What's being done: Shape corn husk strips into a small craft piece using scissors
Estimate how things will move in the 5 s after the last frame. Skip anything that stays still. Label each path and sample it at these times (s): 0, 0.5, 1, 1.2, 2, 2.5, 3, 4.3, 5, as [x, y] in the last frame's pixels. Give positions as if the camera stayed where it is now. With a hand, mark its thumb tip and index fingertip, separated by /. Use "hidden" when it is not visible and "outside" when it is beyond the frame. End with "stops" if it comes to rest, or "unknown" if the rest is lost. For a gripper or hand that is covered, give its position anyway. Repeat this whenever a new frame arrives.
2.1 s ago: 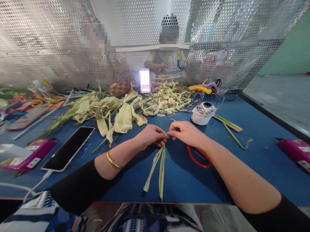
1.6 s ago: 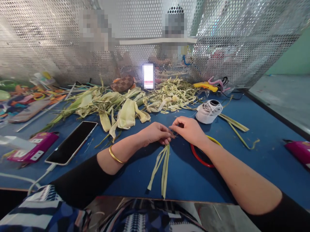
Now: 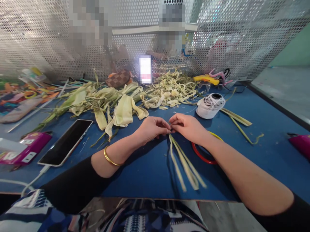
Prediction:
bundle of corn husk strips: [180, 156] [157, 154] [157, 154] [154, 152] [156, 145] [156, 144] [156, 140] [156, 145] [157, 156]
left hand: [172, 132]/[170, 131] [166, 127]/[166, 130] [167, 126]/[167, 128] [167, 125]/[168, 127] [165, 124]/[166, 124] [165, 124]/[168, 124] [162, 122]/[162, 124] [168, 120]/[166, 123] [171, 131]/[171, 135]
right hand: [174, 127]/[170, 125] [173, 129]/[169, 127] [171, 129]/[167, 128] [171, 128]/[169, 129] [173, 122]/[170, 123] [172, 123]/[170, 125] [173, 119]/[174, 122] [171, 122]/[173, 127] [170, 121]/[170, 125]

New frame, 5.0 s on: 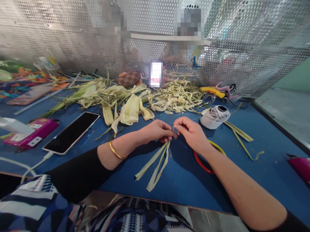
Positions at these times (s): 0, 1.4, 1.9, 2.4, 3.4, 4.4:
bundle of corn husk strips: [159, 158] [153, 157] [155, 153] [158, 151] [157, 149] [158, 148]
left hand: [176, 136]/[175, 139] [176, 140]/[175, 142] [179, 132]/[175, 135] [176, 128]/[174, 130] [175, 128]/[172, 129] [173, 128]/[171, 127]
right hand: [175, 126]/[176, 129] [176, 129]/[175, 132] [177, 131]/[178, 134] [173, 131]/[175, 135] stops

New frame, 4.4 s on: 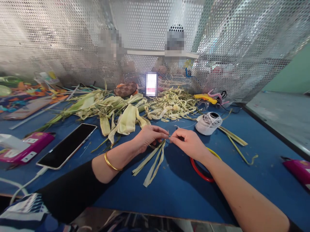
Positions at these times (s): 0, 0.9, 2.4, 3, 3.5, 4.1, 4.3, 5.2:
bundle of corn husk strips: [155, 157] [152, 154] [153, 158] [157, 156] [157, 150] [156, 154] [156, 156] [156, 147]
left hand: [169, 136]/[168, 136] [166, 138]/[169, 138] [164, 137]/[168, 138] [166, 135]/[168, 137] [159, 133]/[160, 136] [166, 128]/[161, 132] [167, 130]/[163, 133] [173, 136]/[172, 138]
right hand: [170, 137]/[173, 144] [172, 139]/[166, 133] [169, 139]/[166, 134] [170, 137]/[169, 139] [174, 131]/[176, 136] [170, 134]/[171, 138] [171, 136]/[172, 140] [175, 128]/[172, 130]

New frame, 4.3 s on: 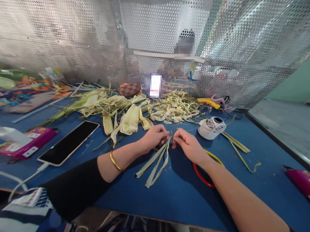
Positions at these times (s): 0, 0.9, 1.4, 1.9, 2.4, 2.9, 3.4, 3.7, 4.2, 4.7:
bundle of corn husk strips: [158, 158] [159, 149] [153, 147] [149, 137] [152, 125] [152, 120] [154, 123] [153, 124] [148, 145] [149, 146]
red and yellow handled scissors: [202, 171] [202, 171] [202, 171] [199, 157] [197, 184] [183, 206] [182, 202] [188, 198] [190, 162] [187, 163]
left hand: [170, 132]/[166, 135] [176, 139]/[175, 140] [174, 132]/[168, 135] [172, 126]/[167, 128] [166, 123]/[163, 125] [161, 119]/[160, 122] [163, 124]/[158, 131] [165, 125]/[160, 128] stops
right hand: [173, 138]/[175, 143] [179, 131]/[176, 133] [170, 147]/[165, 148] [210, 168]/[204, 158] [201, 178]/[181, 163] [194, 164]/[159, 172] [190, 153]/[157, 158] [193, 155]/[161, 158] [185, 147]/[185, 148] [163, 126]/[169, 133]

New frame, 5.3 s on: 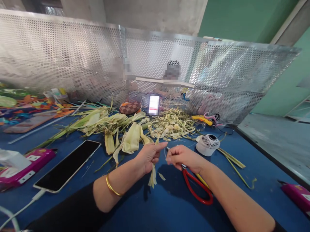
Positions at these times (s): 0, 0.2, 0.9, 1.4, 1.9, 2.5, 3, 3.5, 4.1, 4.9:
bundle of corn husk strips: [154, 168] [155, 162] [171, 161] [179, 143] [174, 151] [174, 138] [176, 140] [175, 141] [162, 143] [161, 155]
left hand: [168, 141]/[163, 147] [159, 138]/[164, 144] [164, 143]/[170, 148] [170, 144]/[178, 155] [169, 148]/[172, 148] [167, 148]/[174, 153] [172, 149]/[177, 157] [172, 150]/[175, 154] [163, 144]/[166, 146] [168, 146]/[170, 148]
right hand: [166, 162]/[171, 165] [178, 142]/[176, 143] [173, 149]/[170, 151] [175, 145]/[174, 147] [174, 143]/[178, 152] [171, 149]/[173, 151] [174, 144]/[177, 148] [176, 144]/[174, 142] [168, 163]/[164, 164] [173, 149]/[172, 151]

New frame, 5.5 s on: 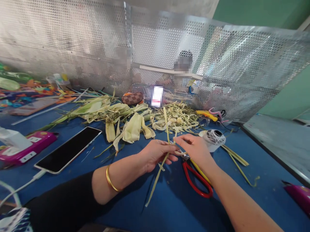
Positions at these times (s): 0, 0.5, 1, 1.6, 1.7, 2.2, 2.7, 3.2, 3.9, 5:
bundle of corn husk strips: [168, 150] [166, 148] [164, 143] [174, 153] [172, 150] [161, 138] [161, 141] [172, 141] [167, 139] [172, 146]
left hand: [178, 148]/[180, 150] [174, 143]/[178, 146] [168, 137]/[173, 137] [179, 150]/[183, 160] [174, 143]/[179, 154] [161, 132]/[168, 133] [162, 132]/[168, 136] [170, 133]/[177, 142] [163, 129]/[169, 135] [178, 143]/[176, 152]
right hand: [174, 138]/[175, 143] [177, 135]/[178, 142] [177, 141]/[180, 146] [174, 140]/[175, 145] [176, 142]/[175, 145] [169, 150]/[165, 151] [164, 155]/[159, 152] [177, 136]/[178, 142] [174, 150]/[166, 147] [175, 139]/[177, 147]

